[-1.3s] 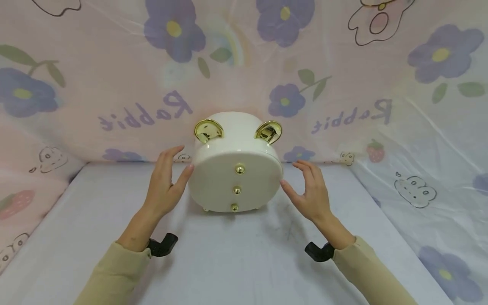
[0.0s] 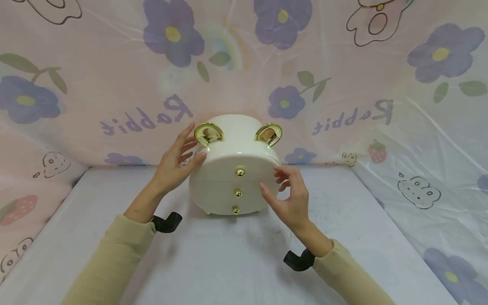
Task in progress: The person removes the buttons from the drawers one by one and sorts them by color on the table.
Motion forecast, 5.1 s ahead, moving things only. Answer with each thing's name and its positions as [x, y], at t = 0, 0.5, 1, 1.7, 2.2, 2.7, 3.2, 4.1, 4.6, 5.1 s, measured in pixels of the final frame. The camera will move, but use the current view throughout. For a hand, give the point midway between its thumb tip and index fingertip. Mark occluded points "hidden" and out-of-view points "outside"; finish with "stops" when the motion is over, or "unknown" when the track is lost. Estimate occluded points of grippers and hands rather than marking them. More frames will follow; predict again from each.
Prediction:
cream drawer with gold knob: [239, 169] [239, 169] [239, 169] [239, 169] [238, 167] [239, 169] [238, 173] [240, 182] [240, 187] [240, 191]
right hand: [271, 179] [256, 178] [249, 178] [242, 176] [241, 174] [241, 176] [242, 182] [244, 197] [245, 205] [245, 211]

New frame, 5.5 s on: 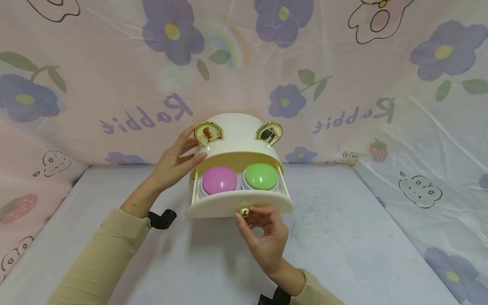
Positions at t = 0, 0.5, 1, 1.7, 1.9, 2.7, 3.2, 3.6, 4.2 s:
right hand: [246, 215] [245, 217] [252, 217] [270, 205] [274, 198] [276, 171] [266, 170] [264, 173] [265, 175]

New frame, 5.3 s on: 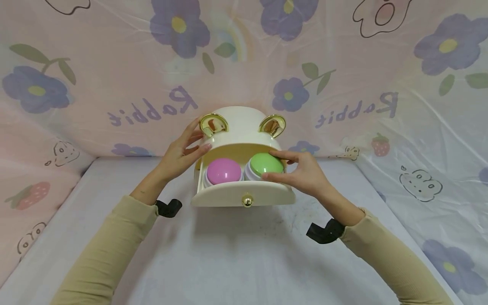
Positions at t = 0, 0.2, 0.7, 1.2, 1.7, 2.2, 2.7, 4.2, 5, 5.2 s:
green button with white base: [265, 167] [266, 166] [272, 163] [283, 160] [296, 159] [306, 159] [311, 160] [306, 169] [304, 178] [302, 182]
right hand: [269, 166] [269, 165] [276, 161] [288, 156] [301, 156] [311, 156] [315, 157] [310, 167] [307, 177] [306, 180]

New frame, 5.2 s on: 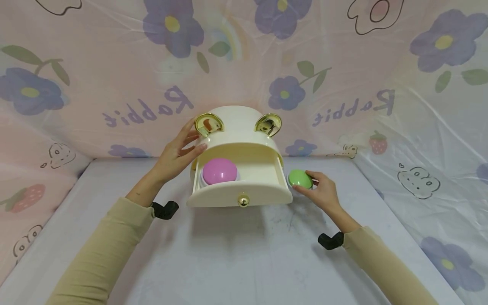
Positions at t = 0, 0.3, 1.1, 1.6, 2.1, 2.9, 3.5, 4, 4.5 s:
green button with white base: [300, 180] [299, 183] [299, 189] stops
right hand: [304, 179] [303, 182] [303, 187] [303, 189] [303, 188] [308, 178] [315, 167] [313, 163] [306, 156]

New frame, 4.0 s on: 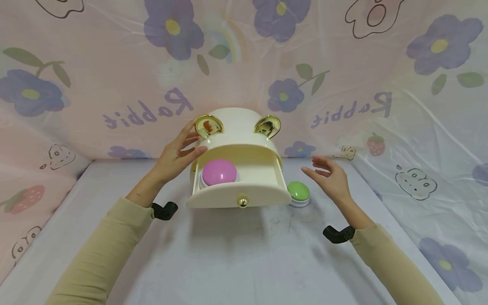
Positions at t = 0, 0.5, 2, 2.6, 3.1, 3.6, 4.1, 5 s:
right hand: [312, 164] [305, 157] [284, 149] [265, 155] [252, 161] [240, 167] [230, 170] [224, 173]

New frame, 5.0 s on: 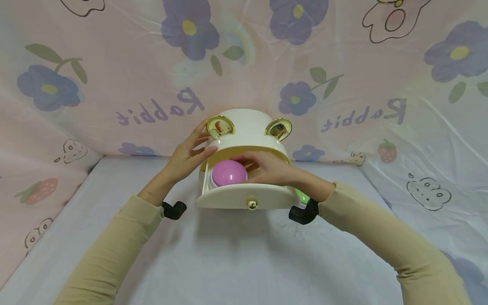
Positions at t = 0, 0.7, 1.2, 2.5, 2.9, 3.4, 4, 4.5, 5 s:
pink button with white base: [229, 174] [229, 174] [233, 171] [244, 162] [252, 161] [267, 162] [284, 164] [295, 166] [306, 169]
right hand: [235, 174] [238, 173] [238, 171] [250, 162] [258, 161] [274, 161] [292, 164] [302, 165] [312, 169]

